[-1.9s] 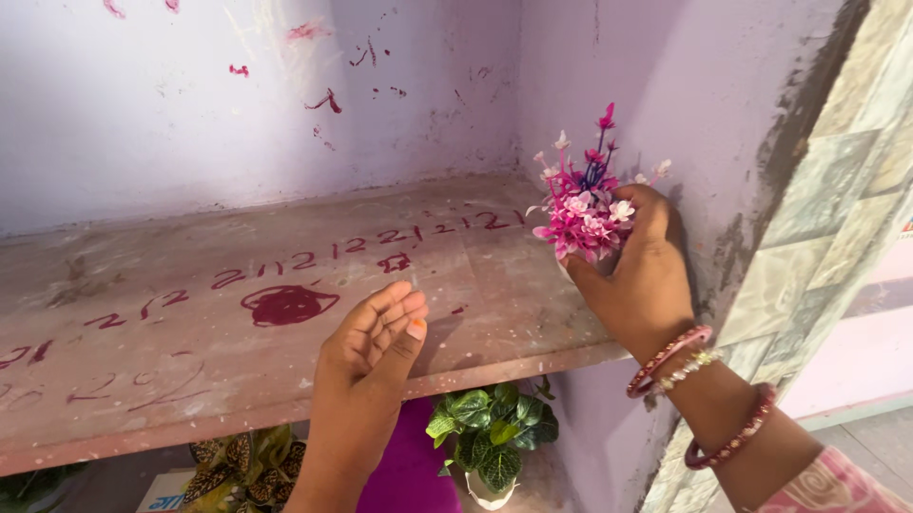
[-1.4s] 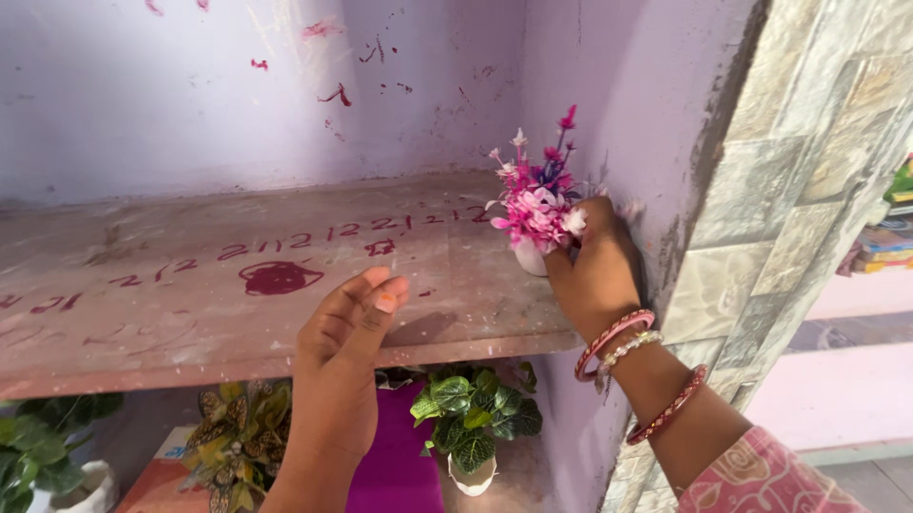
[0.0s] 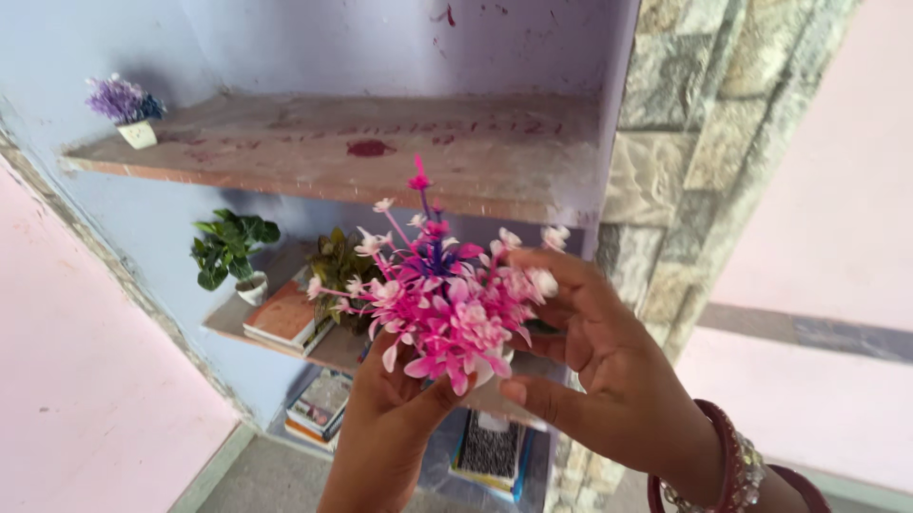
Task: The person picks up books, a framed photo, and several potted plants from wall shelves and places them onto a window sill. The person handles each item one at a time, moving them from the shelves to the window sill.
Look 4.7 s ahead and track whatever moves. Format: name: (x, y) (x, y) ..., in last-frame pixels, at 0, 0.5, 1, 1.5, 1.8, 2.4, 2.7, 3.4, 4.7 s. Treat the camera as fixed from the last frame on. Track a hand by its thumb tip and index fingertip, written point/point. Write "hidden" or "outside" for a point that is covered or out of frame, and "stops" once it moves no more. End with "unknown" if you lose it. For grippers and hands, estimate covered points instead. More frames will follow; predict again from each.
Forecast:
pink artificial flowers in round white pot: (451, 309) (675, 436) outside outside outside outside outside outside hidden
left hand: (463, 376)/(435, 309) outside/(631, 407) outside outside outside outside outside outside outside
right hand: (509, 381)/(522, 254) outside/(714, 396) outside outside outside outside outside outside outside

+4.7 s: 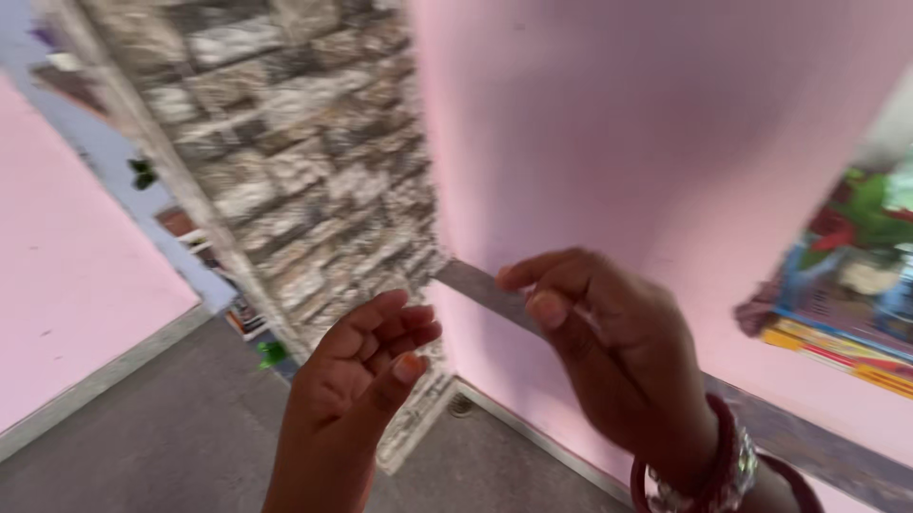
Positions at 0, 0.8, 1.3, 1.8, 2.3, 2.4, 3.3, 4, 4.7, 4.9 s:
purple artificial flowers in square white pot: hidden outside outside outside outside outside (127, 5) (59, 22) (70, 53) (56, 71)
left hand: (406, 349)/(405, 302) (74, 287)/(87, 245) outside outside (17, 81)/(38, 71) (33, 80)/(51, 69) (40, 41)/(61, 33) (65, 54)/(90, 43) (79, 86)/(130, 48) (71, 112)/(135, 66)
right hand: (542, 291)/(526, 288) (113, 224)/(114, 231) outside outside (49, 15)/(75, 13) (56, 8)/(84, 6) (125, 34)/(164, 26) (65, 53)/(106, 35) (89, 108)/(140, 70) (82, 137)/(131, 95)

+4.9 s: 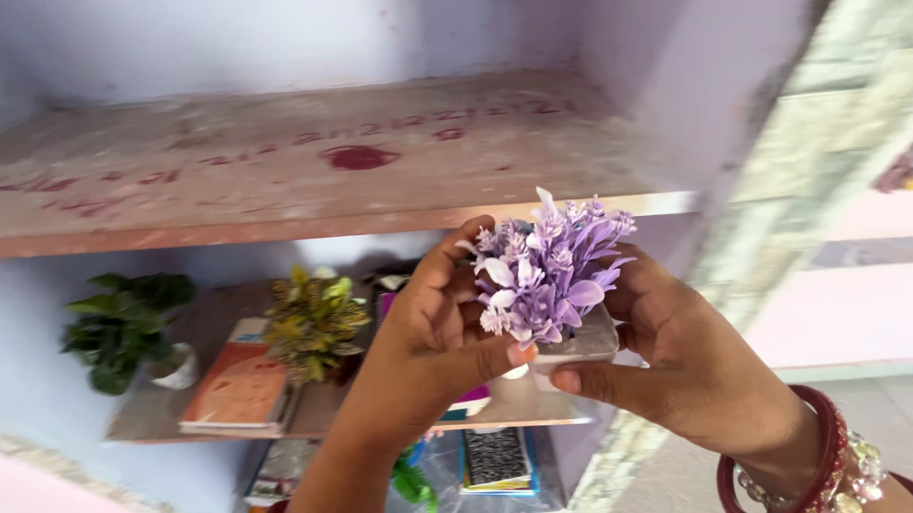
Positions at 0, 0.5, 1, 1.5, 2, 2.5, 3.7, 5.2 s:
purple artificial flowers in square white pot: (553, 285) outside outside outside outside outside outside hidden
left hand: (524, 349)/(491, 225) outside/(836, 169) outside outside outside outside outside outside
right hand: (561, 377)/(555, 267) (879, 341)/(884, 218) outside outside outside outside outside outside

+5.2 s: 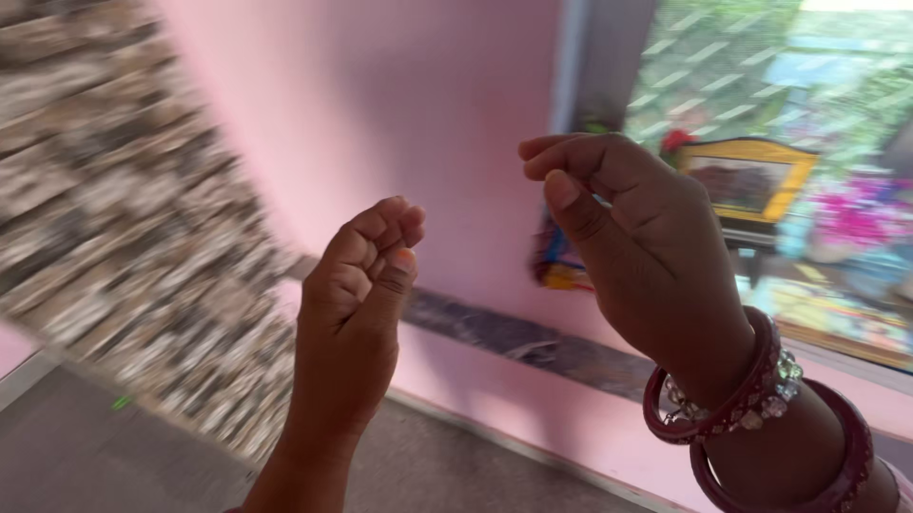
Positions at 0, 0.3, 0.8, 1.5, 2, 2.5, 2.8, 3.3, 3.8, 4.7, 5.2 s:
yellow-speckled leafy plant in brown pot: hidden hidden (103, 188) (103, 188) (103, 188) (103, 188) (103, 188) (103, 188) (103, 188) (103, 188) (114, 168)
left hand: (401, 256)/(404, 212) (165, 348)/(170, 296) outside outside outside outside outside outside outside (68, 180)/(106, 192) (64, 179)/(106, 188)
right hand: (555, 182)/(535, 172) (278, 259)/(275, 247) (4, 254)/outside outside outside outside outside outside outside (167, 242)/(205, 226) (173, 229)/(190, 211)

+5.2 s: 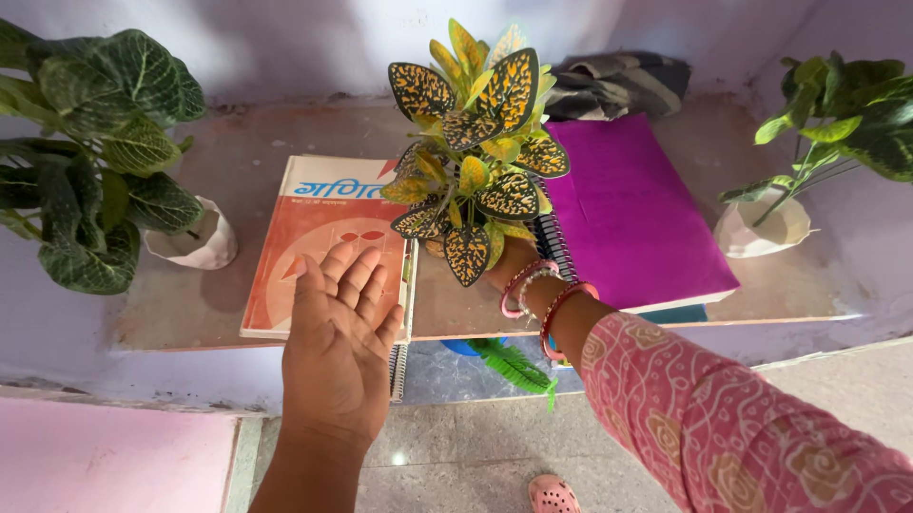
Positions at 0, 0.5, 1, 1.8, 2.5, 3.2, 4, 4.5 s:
yellow-speckled leafy plant in brown pot: (474, 160) (472, 160) (433, 180) hidden hidden hidden hidden outside
left hand: (298, 265)/(355, 239) (294, 296)/(353, 269) (262, 352)/(322, 314) outside unknown
right hand: (448, 263)/(444, 213) (478, 215)/(445, 205) (427, 295)/(410, 265) unknown

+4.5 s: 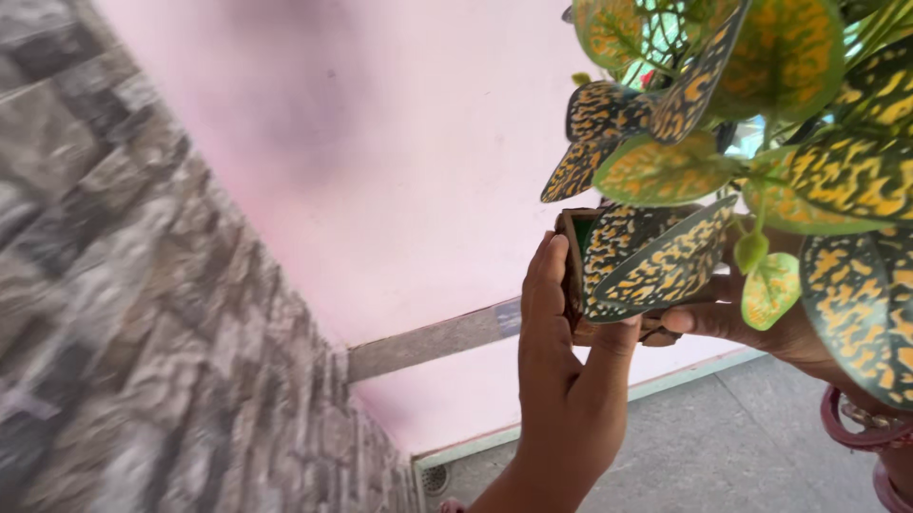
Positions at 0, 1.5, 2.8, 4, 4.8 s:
yellow-speckled leafy plant in brown pot: (706, 185) (671, 131) (801, 36) hidden hidden
left hand: (624, 318)/(562, 245) (659, 206)/(657, 191) (647, 238)/(601, 207) unknown
right hand: (678, 293)/(687, 239) (681, 232)/(666, 188) (810, 70)/(787, 80) unknown

